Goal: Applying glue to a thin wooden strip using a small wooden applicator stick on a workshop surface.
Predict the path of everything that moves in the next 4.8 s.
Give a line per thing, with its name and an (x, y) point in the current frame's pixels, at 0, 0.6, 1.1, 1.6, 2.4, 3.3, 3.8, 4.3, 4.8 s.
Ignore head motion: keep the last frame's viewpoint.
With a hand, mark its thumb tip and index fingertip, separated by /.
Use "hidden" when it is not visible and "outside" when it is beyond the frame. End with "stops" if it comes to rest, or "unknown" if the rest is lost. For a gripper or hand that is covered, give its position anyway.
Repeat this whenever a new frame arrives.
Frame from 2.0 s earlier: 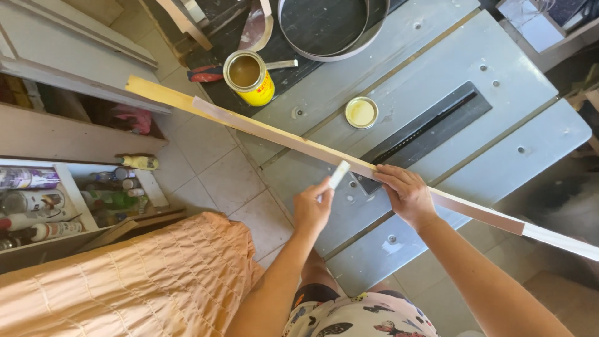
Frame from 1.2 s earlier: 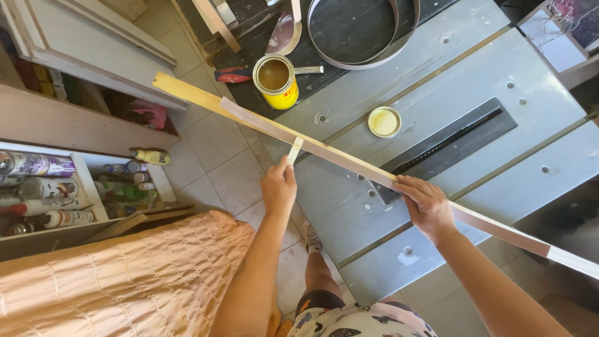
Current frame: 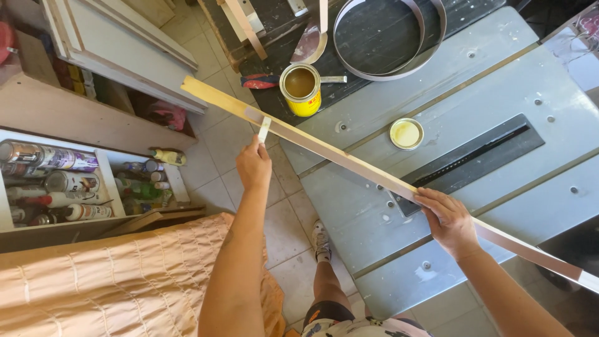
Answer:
small flat applicator stick: (264, 130) (259, 134) (222, 119) (294, 83) (288, 81) (273, 51) outside (386, 206) (381, 199)
left hand: (261, 146)/(259, 138) (259, 150)/(256, 142) (226, 134)/(214, 123) (280, 82)/(286, 78) (274, 95)/(279, 90) (266, 71)/(264, 58) outside (383, 217)/(385, 212) (380, 214)/(381, 209)
right hand: (422, 207)/(415, 197) (422, 208)/(414, 199) (421, 211)/(414, 201) (422, 209)/(416, 200) (423, 210)/(415, 200) (421, 208)/(414, 199) (424, 206)/(418, 199) (423, 208)/(416, 199) (472, 233)/(469, 223)

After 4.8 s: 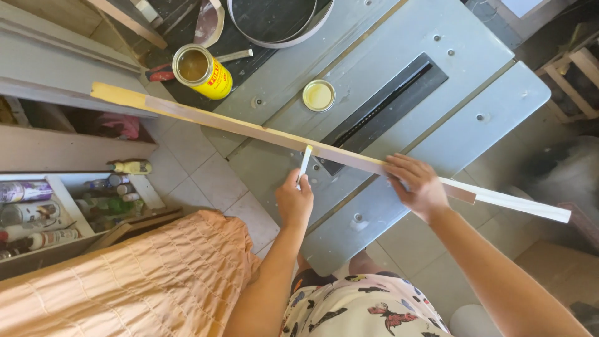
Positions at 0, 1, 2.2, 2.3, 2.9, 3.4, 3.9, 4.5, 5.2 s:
small flat applicator stick: (304, 164) (333, 168) (414, 190) (390, 184) (425, 192) (442, 197) (453, 201) stops
thin pinkish-brown edge banding strip: (316, 150) (314, 150) (328, 151) (327, 153) (336, 153) (343, 153) (337, 153) stops
left hand: (305, 178)/(306, 174) (328, 186)/(331, 180) (401, 209)/(405, 191) (381, 205)/(383, 186) (415, 214)/(419, 195) (434, 216)/(437, 199) (440, 217)/(449, 200) (443, 218)/(450, 202) (439, 214)/(452, 200)
right hand: (388, 178)/(382, 169) (398, 179)/(395, 172) (454, 198)/(442, 186) (455, 198)/(445, 188) (472, 200)/(474, 196) (474, 197)/(480, 195) (471, 197)/(478, 188) stops

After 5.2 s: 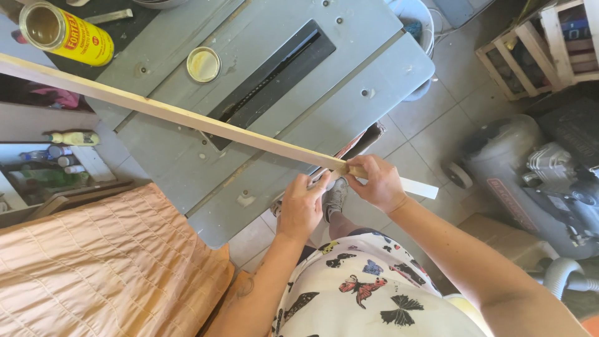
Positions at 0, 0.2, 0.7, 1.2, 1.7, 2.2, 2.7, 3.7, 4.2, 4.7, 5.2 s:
small flat applicator stick: (330, 178) (311, 174) (315, 170) (315, 168) (282, 160) (300, 169) (301, 167) (256, 150) (242, 153) (172, 157) (79, 137)
thin pinkish-brown edge banding strip: (212, 126) (212, 127) (213, 125) (213, 125) (213, 126) (214, 126) (214, 122) (216, 120) (214, 120) (204, 119) (191, 119)
left hand: (319, 190)/(329, 176) (298, 190)/(304, 172) (308, 188)/(307, 171) (309, 189)/(307, 171) (281, 180)/(274, 163) (295, 187)/(297, 167) (291, 189)/(292, 169) (252, 166)/(261, 171) (238, 168)/(246, 172) (184, 154)/(197, 162) (101, 128)/(99, 127)
right hand: (349, 174)/(352, 163) (349, 174)/(353, 163) (345, 174)/(348, 163) (326, 167)/(329, 158) (326, 165)/(326, 159) (326, 166)/(327, 160) (324, 166)/(327, 161) (325, 166)/(326, 161) (324, 166)/(327, 161) (324, 162)/(328, 156) (324, 161)/(325, 151)

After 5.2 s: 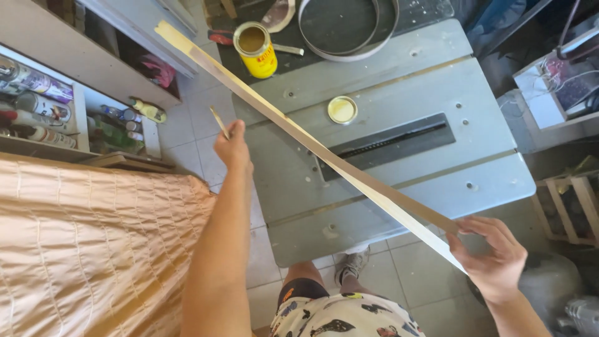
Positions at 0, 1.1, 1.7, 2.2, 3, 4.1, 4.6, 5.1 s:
small flat applicator stick: (220, 123) (132, 9) outside outside (328, 44) outside (188, 88) outside
thin pinkish-brown edge banding strip: (314, 146) (328, 130) (407, 112) (423, 135) (433, 138) stops
thin pinkish-brown edge banding strip: hidden hidden hidden hidden hidden hidden outside (177, 270)
left hand: (240, 123)/(237, 122) (160, 23)/(159, 24) outside outside (331, 62)/(329, 59) outside outside outside/(13, 279)
right hand: (449, 232)/(460, 224) (504, 226)/(522, 213) (555, 247)/(574, 243) (549, 258)/(563, 255) (577, 256)/(591, 256) (578, 248)/(590, 249) (584, 249)/(569, 247) outside/(394, 335)

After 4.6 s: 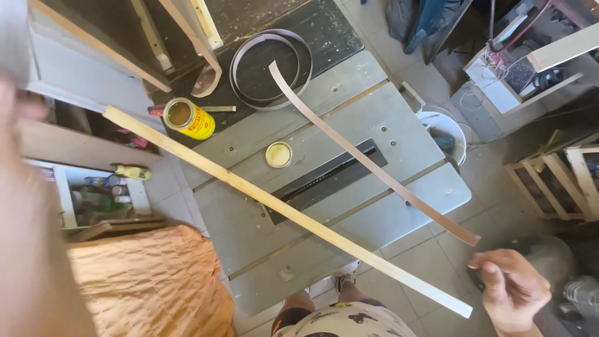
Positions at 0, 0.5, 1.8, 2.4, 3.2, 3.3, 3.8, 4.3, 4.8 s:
small flat applicator stick: (99, 190) outside (18, 248) (127, 128) (160, 127) (162, 127) (143, 120) (168, 113) (167, 111)
thin pinkish-brown edge banding strip: (13, 42) outside (218, 312) (256, 201) (255, 191) (254, 190) (242, 188) (255, 193) (257, 194)
left hand: (5, 117)/(39, 112) outside (57, 246)/outside (141, 139)/(140, 137) (166, 139)/(164, 134) (167, 139)/(165, 134) (147, 126)/(140, 122) (164, 112)/(162, 114) (160, 108)/(163, 110)
right hand: (486, 264)/(478, 262) outside (213, 330)/(224, 299) (264, 210)/(267, 199) (268, 202)/(271, 189) (258, 199)/(262, 185) (183, 179)/(181, 156) stops

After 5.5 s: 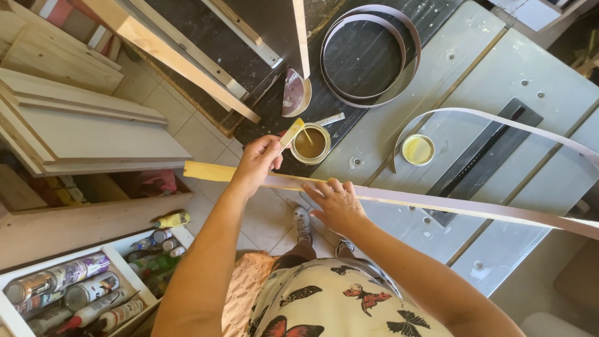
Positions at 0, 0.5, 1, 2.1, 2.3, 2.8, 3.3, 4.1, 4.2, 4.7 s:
small flat applicator stick: (288, 136) (288, 137) (283, 133) (275, 190) (270, 190) (284, 189) (321, 193) (269, 190) (262, 187) (294, 191)
thin pinkish-brown edge banding strip: (423, 200) (423, 200) (423, 200) (410, 199) (410, 199) (413, 199) stops
left hand: (280, 143)/(289, 145) (294, 154)/(286, 140) (290, 144)/(285, 126) (274, 199)/(274, 196) (269, 199)/(270, 196) (282, 200)/(283, 197) (316, 206)/(317, 202) (270, 201)/(269, 198) (264, 199)/(262, 196) (292, 203)/(292, 198)
right hand: (311, 213)/(304, 187) (312, 214)/(304, 186) (311, 214)/(302, 185) (307, 216)/(294, 184) (306, 217)/(294, 184) (327, 226)/(318, 194) (345, 222)/(341, 193) (348, 222)/(345, 195) stops

